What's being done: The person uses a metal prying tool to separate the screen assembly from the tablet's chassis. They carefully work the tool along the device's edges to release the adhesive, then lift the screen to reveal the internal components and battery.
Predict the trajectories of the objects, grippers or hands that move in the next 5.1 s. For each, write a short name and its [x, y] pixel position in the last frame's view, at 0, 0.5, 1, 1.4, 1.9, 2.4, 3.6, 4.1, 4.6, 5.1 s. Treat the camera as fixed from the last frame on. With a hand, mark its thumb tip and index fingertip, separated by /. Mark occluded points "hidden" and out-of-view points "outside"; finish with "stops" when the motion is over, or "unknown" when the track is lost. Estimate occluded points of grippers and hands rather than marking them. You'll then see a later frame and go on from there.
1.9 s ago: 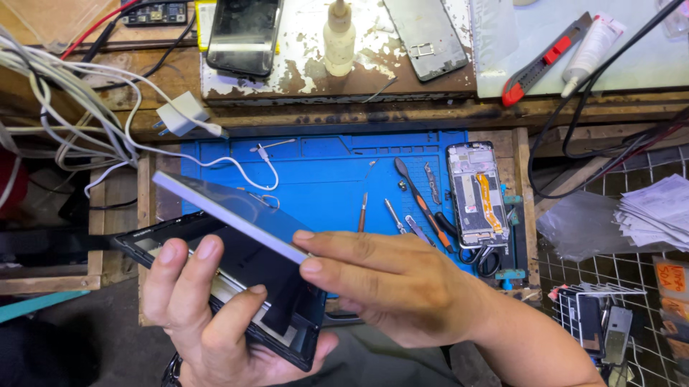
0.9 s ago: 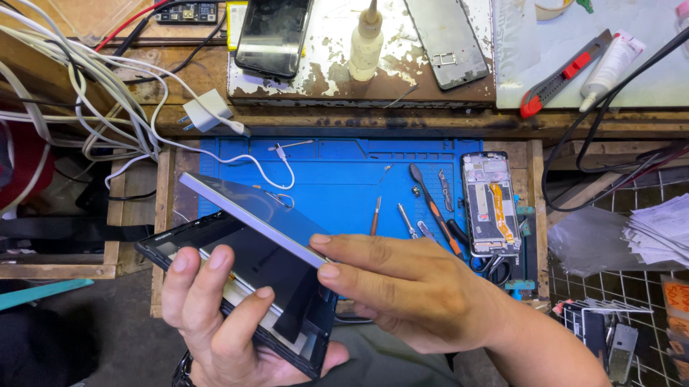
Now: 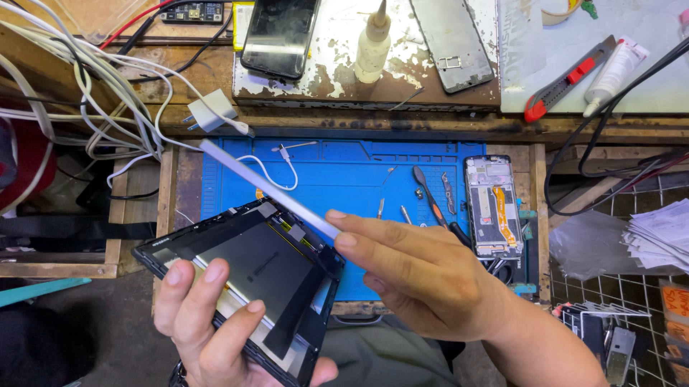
tablet body with exposed battery: [250, 282] [241, 290] [196, 296] [188, 292] [185, 282] [215, 268] [258, 253] [263, 244] [274, 248] [327, 235]
gray tablet back cover: [282, 199] [339, 185] [325, 196] [317, 199] [367, 187] [407, 208] [272, 265] stops
slim brown-handled prying blade: [381, 210] [381, 210] [381, 210] [381, 210] hidden hidden [393, 241] [404, 228] stops
left hand: [332, 363]/[252, 301] [305, 379]/[227, 319] [194, 370]/[89, 346] [161, 351]/[66, 323] [119, 339]/[61, 292] [156, 318]/[112, 264] [199, 290]/[164, 238] [210, 280]/[173, 232] [214, 291]/[182, 235] [213, 275]/[192, 252]
right hand: [371, 273]/[345, 234] [421, 212]/[420, 179] [421, 211]/[424, 178] [431, 200]/[434, 170] [492, 168]/[498, 137] [524, 202]/[524, 181] [398, 270]/[399, 242] [378, 284]/[381, 250] [365, 272]/[357, 242] [404, 272]/[399, 245]

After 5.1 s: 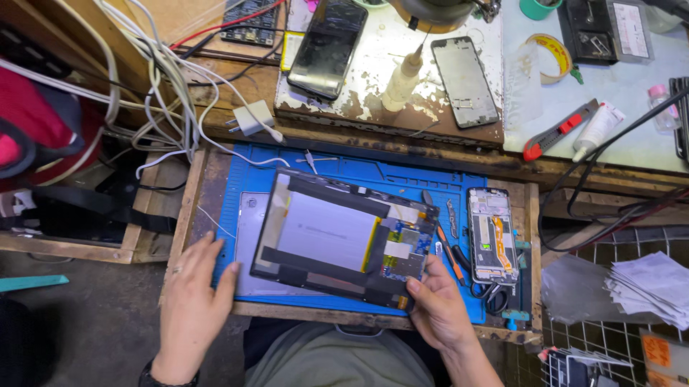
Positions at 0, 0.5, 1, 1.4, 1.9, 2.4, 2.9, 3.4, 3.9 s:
tablet body with exposed battery: [344, 239] [406, 224] [353, 237] [340, 249] [336, 247] stops
gray tablet back cover: [310, 247] [310, 247] [325, 225] [331, 222] stops
left hand: [234, 264]/[217, 240] [274, 273]/[236, 236] [262, 239]/[243, 213] [291, 277]/[278, 233] [298, 271]/[284, 227] [299, 265]/[286, 224] [337, 273]/[343, 239] [351, 270]/[361, 247] [352, 280]/[370, 265]
right hand: [411, 280]/[407, 257] [461, 281]/[461, 257] [421, 278]/[417, 254] [405, 280]/[398, 258] [395, 279]/[401, 263] [402, 280]/[411, 265] [402, 275]/[404, 262] [395, 262]/[396, 250] [394, 281]/[393, 268]

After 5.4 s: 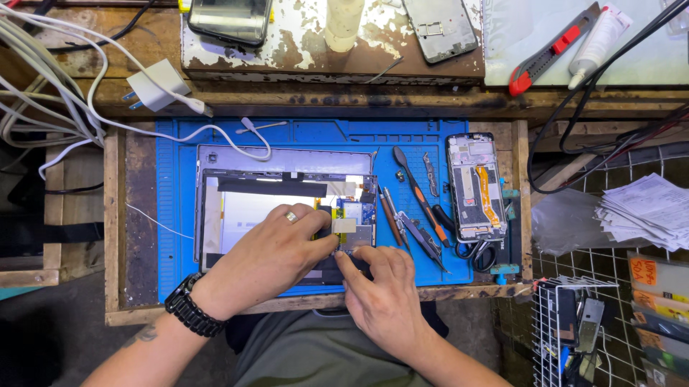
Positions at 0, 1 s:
left hand: [323, 258]/[329, 245] [316, 270]/[319, 237]
right hand: [348, 284]/[339, 255] [385, 267]/[384, 249]

